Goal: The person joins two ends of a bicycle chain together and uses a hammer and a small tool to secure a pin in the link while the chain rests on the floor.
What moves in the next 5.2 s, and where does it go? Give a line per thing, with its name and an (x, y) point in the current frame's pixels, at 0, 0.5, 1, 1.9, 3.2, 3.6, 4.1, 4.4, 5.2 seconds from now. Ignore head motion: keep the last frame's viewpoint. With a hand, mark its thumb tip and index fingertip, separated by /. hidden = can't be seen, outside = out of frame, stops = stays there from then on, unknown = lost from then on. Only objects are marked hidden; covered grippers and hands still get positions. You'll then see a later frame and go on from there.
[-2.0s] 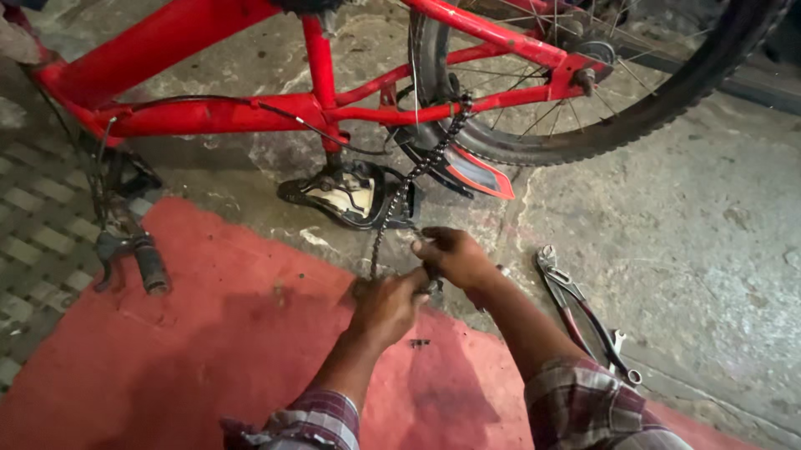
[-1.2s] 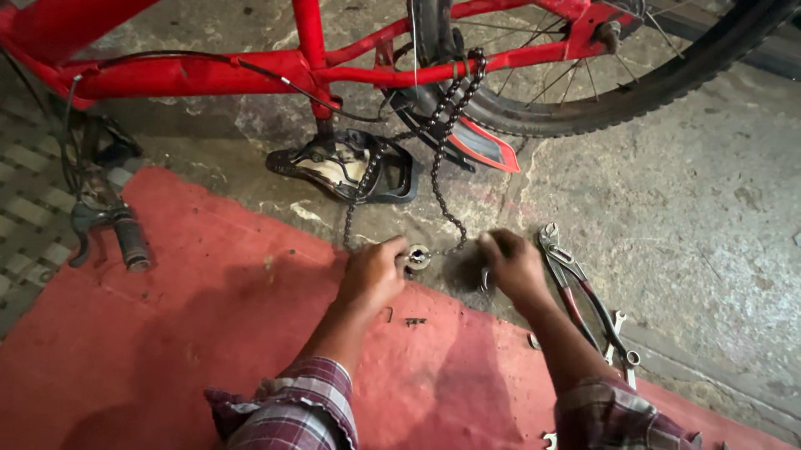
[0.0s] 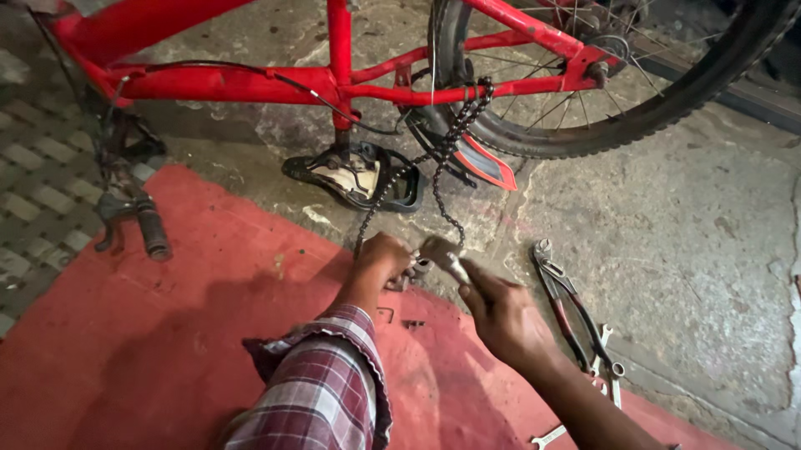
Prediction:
bicycle chain: (436, 156) (438, 153) (440, 159) (434, 158) (446, 168) (462, 166) (453, 161) (470, 136) (481, 189)
steel claw hammer: (458, 270) (466, 263) (445, 263) (459, 259) (458, 266) (478, 217) (507, 295) (499, 333) (499, 333)
left hand: (405, 258)/(410, 264) (408, 263)/(408, 263) (411, 265)/(405, 266) (404, 260)/(403, 257) (411, 266)/(405, 272) (407, 261)/(406, 261) (419, 247)/(419, 241) (438, 230)/(439, 214) (395, 128)/(418, 123)
right hand: (465, 288)/(465, 260) (466, 279)/(472, 251) (460, 280)/(452, 246) (461, 275)/(463, 259) (465, 279)/(464, 254) (480, 234)/(488, 210) (508, 293)/(516, 284) (448, 199)/(446, 198) (645, 131)/(620, 126)

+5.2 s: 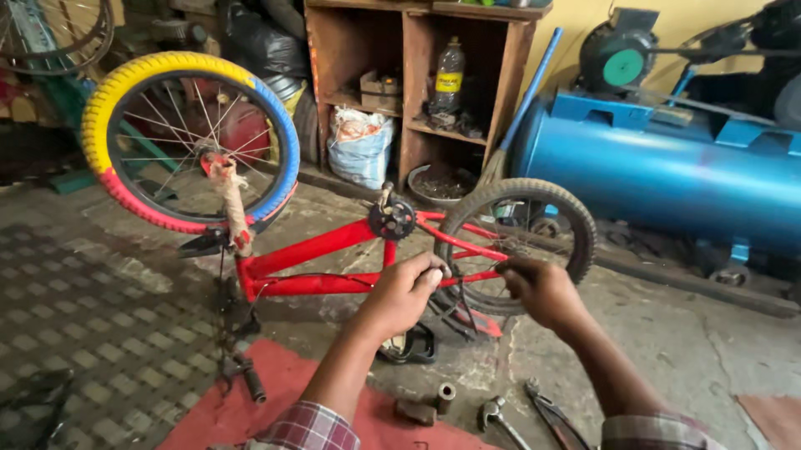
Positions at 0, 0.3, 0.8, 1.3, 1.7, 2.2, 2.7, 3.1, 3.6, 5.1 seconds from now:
bicycle chain: (461, 290) (458, 279) (434, 264) (409, 266) (325, 302) (332, 309) (371, 336) (376, 286) hidden (261, 386)
left hand: (439, 273)/(443, 272) (389, 235)/(395, 237) (334, 181)/(348, 188) (309, 184)/(322, 189) (195, 245)/(207, 251) (68, 291)/(88, 295) (224, 288)/(231, 293) (256, 238)/(260, 241) (194, 276)/(200, 269) (240, 324)/(244, 306)
right hand: (505, 272)/(502, 272) (527, 279)/(520, 269) (485, 312)/(491, 299) (447, 316)/(449, 315) (495, 262)/(486, 259) (488, 268)/(493, 266) (480, 270)/(486, 270) (488, 238)/(495, 236) (414, 306)/(424, 291) (392, 416)/(399, 412)

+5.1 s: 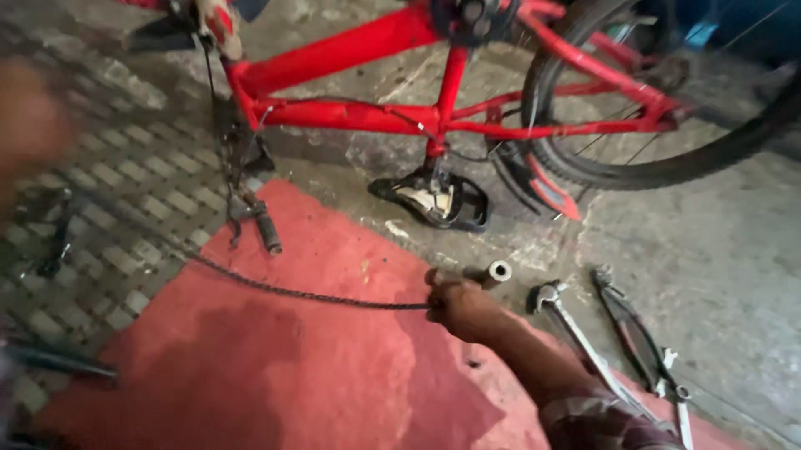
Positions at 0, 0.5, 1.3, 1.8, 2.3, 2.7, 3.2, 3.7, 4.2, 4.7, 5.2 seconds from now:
bicycle chain: (257, 285) (308, 270) (345, 271) (345, 271) (345, 271) (308, 269) (310, 281) (350, 290) (353, 285) (357, 282) (344, 289)
steel claw hammer: (579, 344) (579, 344) (579, 344) (579, 344) (579, 344) (579, 344) (579, 344) (579, 344) (579, 344) (570, 308) (536, 298)
cylindrical steel socket: (497, 274) (497, 274) (561, 254) (551, 253) stops
rusty rectangular metal block: (489, 312) (489, 312) (453, 263) (487, 266) (439, 281) stops
left hand: (227, 190)/(231, 166) (408, 298)/(424, 286) (489, 267)/(489, 266) (494, 257)/(497, 261) (435, 293)/(438, 258) (391, 311)/(409, 303) (401, 348)/(400, 315) (433, 291)/(442, 277) (434, 281)/(427, 272) (436, 284)/(436, 277) (431, 284)/(427, 278)
right hand: (429, 317)/(438, 312) (513, 309)/(508, 301) (552, 262)/(567, 243) (504, 261)/(504, 248) (464, 274)/(461, 269) (456, 296)/(459, 286) (416, 330)/(408, 317) (461, 288)/(457, 285) (509, 276)/(513, 268) (565, 320)/(581, 314) (522, 300)/(523, 293)

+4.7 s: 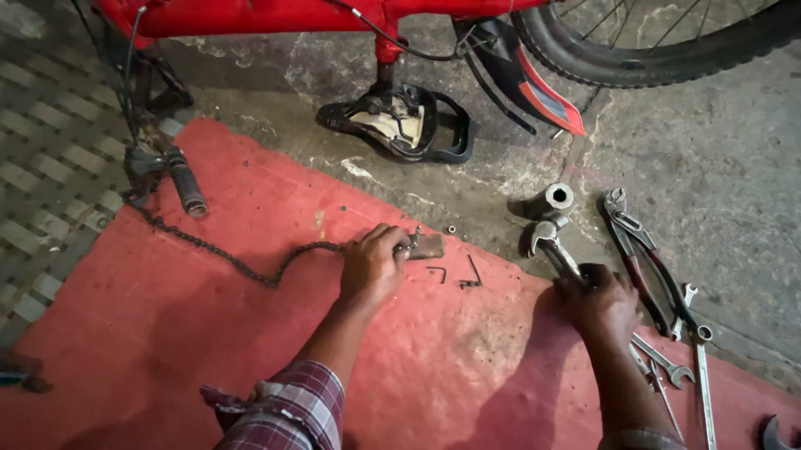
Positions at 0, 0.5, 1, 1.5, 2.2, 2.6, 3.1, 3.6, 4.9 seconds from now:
bicycle chain: (260, 279) (254, 284) (227, 287) (225, 301) (230, 294) (224, 294) (226, 291) (272, 284) (285, 251)
steel claw hammer: (572, 269) (528, 264) (448, 260) (506, 260) (525, 269) (531, 293) stops
thin metal pin punch: (474, 267) (474, 267) (474, 267) (474, 267) (474, 267) (465, 264) (451, 259) (450, 267) (450, 267)
right hand: (567, 280)/(586, 272) (511, 266)/(513, 256) (438, 272)/(438, 228) (489, 275)/(502, 253) (511, 269)/(520, 258) (469, 273)/(481, 269) (460, 251)/(459, 236) (618, 266)/(621, 266) (561, 161)/(560, 149)

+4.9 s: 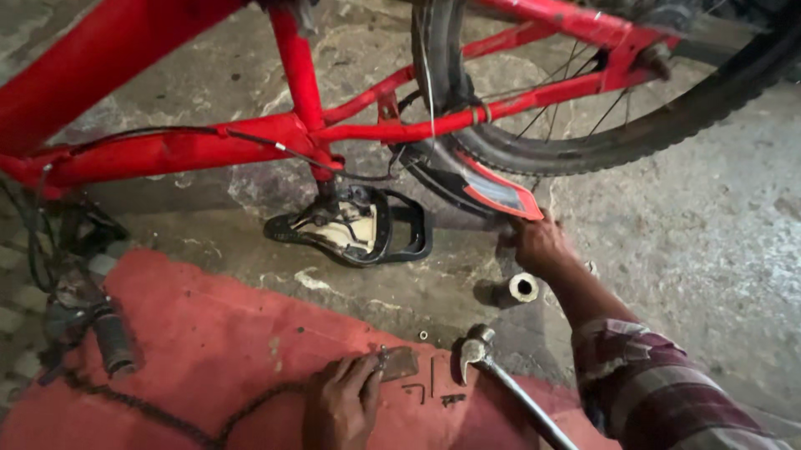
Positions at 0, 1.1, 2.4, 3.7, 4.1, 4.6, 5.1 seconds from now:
bicycle chain: (206, 437) (189, 421) (186, 431) (193, 431) (189, 437) stops
steel claw hammer: (513, 387) (513, 387) (513, 387) (479, 371) (412, 416) stops
rusty rectangular metal block: (397, 364) (397, 364) (397, 364) (397, 364) (397, 364) (372, 356) (357, 368)
left hand: (376, 373)/(373, 357) (362, 357)/(360, 354) (364, 362)/(363, 358) (365, 349)/(358, 355) (365, 359)/(362, 358) (352, 359)/(345, 349) (351, 362)/(335, 360)
right hand: (523, 237)/(520, 225) (396, 340)/(389, 329) (367, 362)/(360, 355) (470, 365)/(489, 363) (373, 364)/(372, 343) (401, 336)/(400, 332) (371, 342)/(363, 326)

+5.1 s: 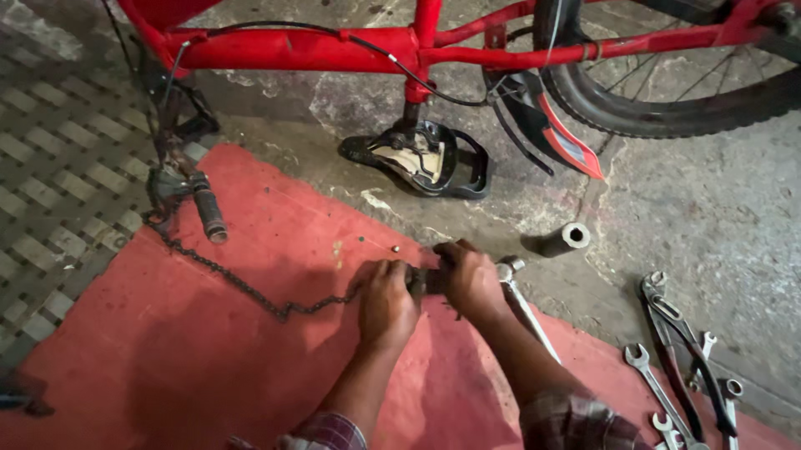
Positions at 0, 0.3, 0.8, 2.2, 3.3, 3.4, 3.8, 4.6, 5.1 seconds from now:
bicycle chain: (275, 311) (273, 306) (272, 305) (284, 287) (277, 290) stops
steel claw hammer: (528, 315) (528, 315) (528, 315) (528, 315) (519, 298) (518, 303) (490, 283) (463, 303) (518, 296)
small steel nut: (396, 247) (375, 234) hidden hidden hidden hidden hidden hidden hidden
left hand: (420, 278)/(407, 273) (401, 300)/(399, 286) (395, 289)/(391, 284) (423, 275)/(426, 264) (428, 280)/(430, 275) (428, 279)/(431, 275) (422, 280)/(422, 277) (418, 280)/(421, 280) (424, 280)/(425, 275)
right hand: (442, 262)/(435, 248) (389, 255)/(385, 235) (420, 244)/(421, 235) (453, 277)/(452, 267) (511, 288)/(523, 277) (519, 312)/(525, 297) (498, 289)/(504, 286) (465, 294)/(469, 296) (509, 302)/(516, 289)

